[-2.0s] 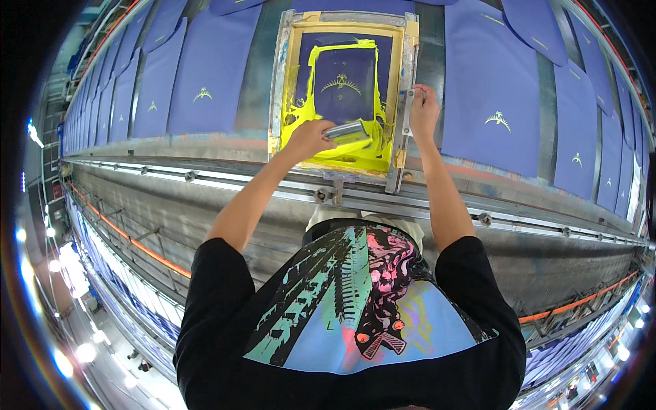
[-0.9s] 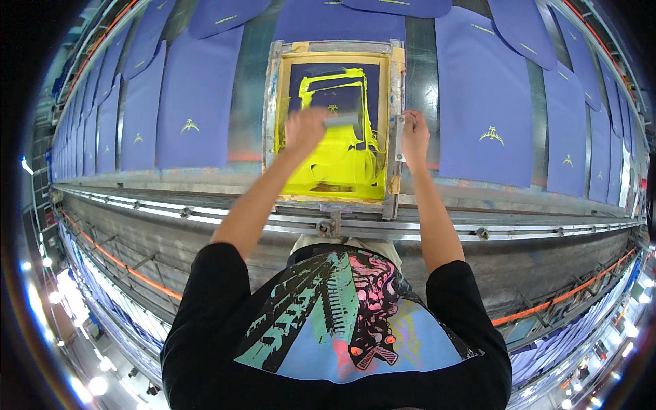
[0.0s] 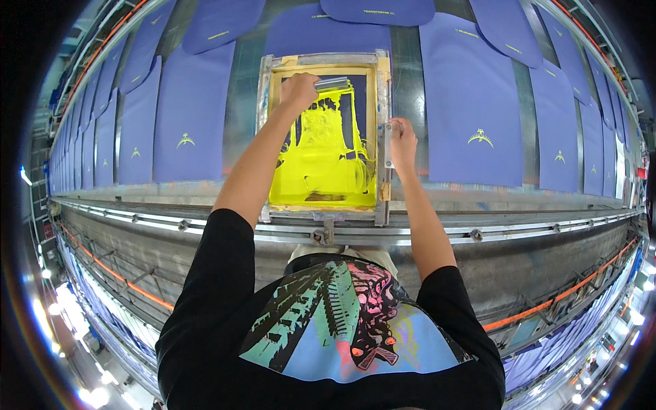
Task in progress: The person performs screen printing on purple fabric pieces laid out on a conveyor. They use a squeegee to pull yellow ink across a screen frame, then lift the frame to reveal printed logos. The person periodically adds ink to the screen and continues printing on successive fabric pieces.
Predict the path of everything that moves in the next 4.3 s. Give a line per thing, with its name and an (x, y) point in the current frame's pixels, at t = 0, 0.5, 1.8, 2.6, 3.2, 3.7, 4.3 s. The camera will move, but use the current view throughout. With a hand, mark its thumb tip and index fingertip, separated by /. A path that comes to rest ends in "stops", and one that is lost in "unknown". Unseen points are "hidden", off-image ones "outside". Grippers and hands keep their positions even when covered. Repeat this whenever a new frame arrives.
metal-handled squeegee: (328, 85) (330, 180) (306, 94) (312, 98) (306, 99) (308, 174) (211, 186)
wooden screen printing frame: (324, 133) (325, 134) (308, 135) (305, 137) (304, 138) (303, 144) (202, 146)
left hand: (311, 92)/(322, 85) (317, 181)/(329, 174) (291, 109)/(297, 97) (295, 102)/(303, 95) (289, 107)/(296, 101) (295, 177)/(306, 170) (206, 196)/(207, 183)
right hand: (396, 122)/(393, 122) (398, 117)/(396, 116) (377, 125)/(375, 124) (372, 129)/(370, 128) (370, 132)/(368, 130) (370, 130)/(368, 128) (255, 127)/(257, 123)

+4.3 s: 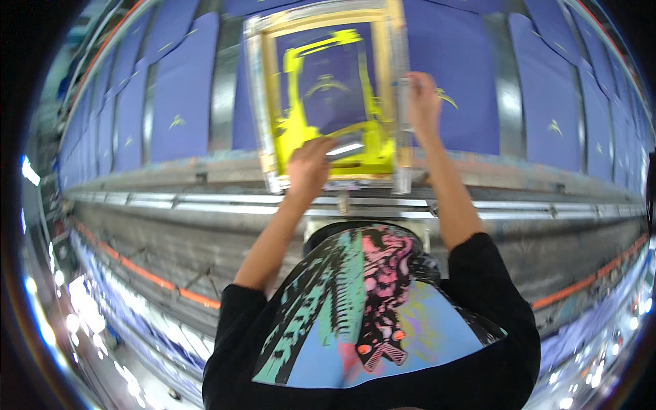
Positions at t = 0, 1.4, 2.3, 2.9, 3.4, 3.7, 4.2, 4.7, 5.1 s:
metal-handled squeegee: (340, 147) (314, 136) (315, 65) (325, 156) (223, 153) (213, 160) (210, 103) (208, 144) (213, 117)
wooden screen printing frame: (328, 94) (314, 106) (316, 111) (320, 115) (223, 120) (212, 128) (213, 135) (212, 131) (213, 127)
left hand: (328, 161)/(337, 141) (298, 133)/(310, 126) (300, 77)/(306, 72) (312, 165)/(321, 153) (217, 164)/(219, 154) (203, 168)/(210, 158) (200, 116)/(204, 107) (198, 144)/(204, 139) (203, 122)/(210, 115)
right hand: (414, 76)/(412, 74) (386, 94)/(385, 94) (388, 96)/(387, 98) (393, 93)/(391, 94) (270, 95)/(273, 94) (251, 108)/(253, 108) stops

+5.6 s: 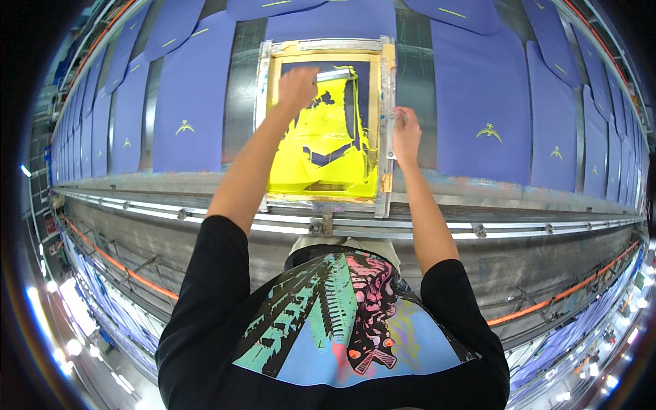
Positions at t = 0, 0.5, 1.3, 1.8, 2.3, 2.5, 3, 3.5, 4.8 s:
metal-handled squeegee: (329, 77) (332, 158) (304, 159) (288, 115) (293, 164) (290, 103) (287, 157) (294, 84) (159, 173)
wooden screen printing frame: (326, 121) (324, 124) (299, 120) (296, 126) (292, 124) (288, 125) (286, 124) (284, 125) (176, 140)
left hand: (311, 86)/(318, 79) (318, 159)/(330, 151) (292, 177)/(294, 158) (271, 132)/(278, 119) (277, 163)/(291, 156) (272, 109)/(285, 102) (273, 156)/(287, 151) (274, 89)/(284, 84) (157, 187)/(155, 179)
right hand: (400, 110)/(397, 109) (400, 110)/(397, 109) (381, 106)/(377, 104) (380, 111)/(377, 108) (377, 112)/(375, 110) (372, 111)/(371, 110) (368, 112)/(366, 112) (364, 110)/(363, 109) (218, 121)/(221, 119)

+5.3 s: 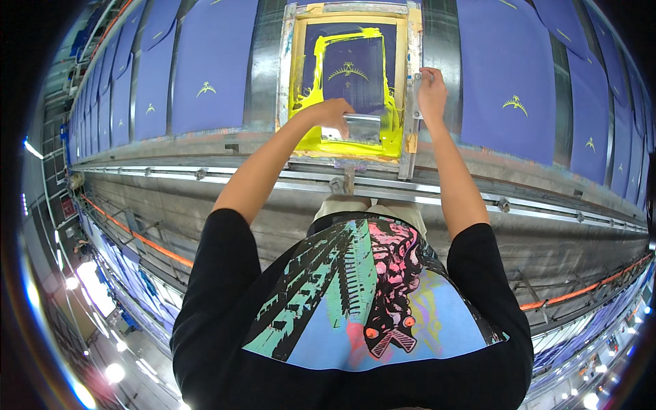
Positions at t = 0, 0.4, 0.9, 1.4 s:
metal-handled squeegee: (352, 128) (352, 36) (351, 85) (347, 102)
left hand: (345, 135)/(345, 124) (335, 48)/(339, 40) (332, 84)/(346, 77) (331, 102)/(346, 97)

